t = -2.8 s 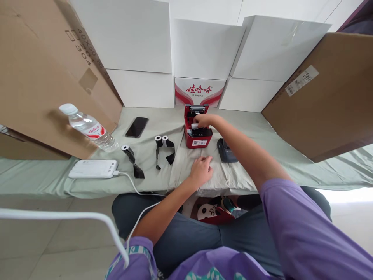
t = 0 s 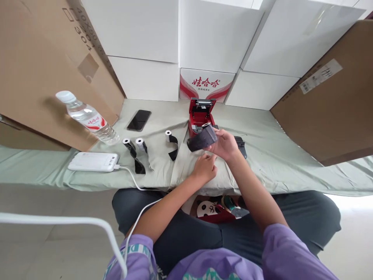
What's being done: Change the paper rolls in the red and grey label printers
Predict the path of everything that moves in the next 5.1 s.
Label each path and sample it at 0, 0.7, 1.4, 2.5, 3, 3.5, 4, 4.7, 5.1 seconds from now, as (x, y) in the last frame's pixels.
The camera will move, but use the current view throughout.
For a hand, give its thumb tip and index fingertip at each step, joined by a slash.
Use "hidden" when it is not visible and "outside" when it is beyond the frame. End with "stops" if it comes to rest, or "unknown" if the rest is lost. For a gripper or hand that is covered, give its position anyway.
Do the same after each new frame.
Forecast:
red label printer: (201, 118) (201, 118) (201, 118) (201, 127) stops
black paper roll: (207, 135) (203, 120) (202, 123) hidden hidden hidden hidden hidden hidden
left hand: (213, 166)/(217, 158) (213, 166)/(217, 157) (213, 166)/(216, 158) (213, 166)/(216, 157) (213, 166)/(217, 157) (214, 164)/(219, 154) (221, 162)/(225, 155) (218, 176)/(226, 171) (226, 187)/(229, 192)
right hand: (212, 134)/(202, 132) (208, 120)/(203, 115) (201, 121)/(197, 122) (205, 117)/(202, 115) (221, 123)/(220, 111) (226, 158)/(246, 146) (226, 156)/(243, 146) (248, 144)/(242, 138) (240, 140)/(236, 140)

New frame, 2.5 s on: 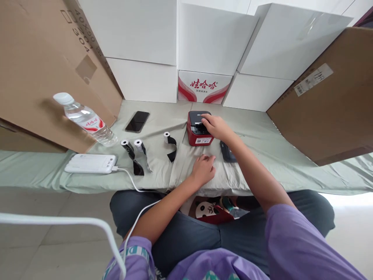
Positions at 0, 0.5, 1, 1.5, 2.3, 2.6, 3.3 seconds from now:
left hand: (211, 167)/(214, 158) (211, 167)/(215, 158) (212, 165)/(217, 155) (219, 163)/(223, 156) (216, 177)/(224, 172) (224, 188)/(227, 193) (227, 188)/(230, 187)
right hand: (203, 119)/(200, 117) (218, 125)/(217, 113) (223, 158)/(243, 147) (223, 157)/(240, 147) (245, 145)/(239, 139) (237, 142)/(233, 141) unknown

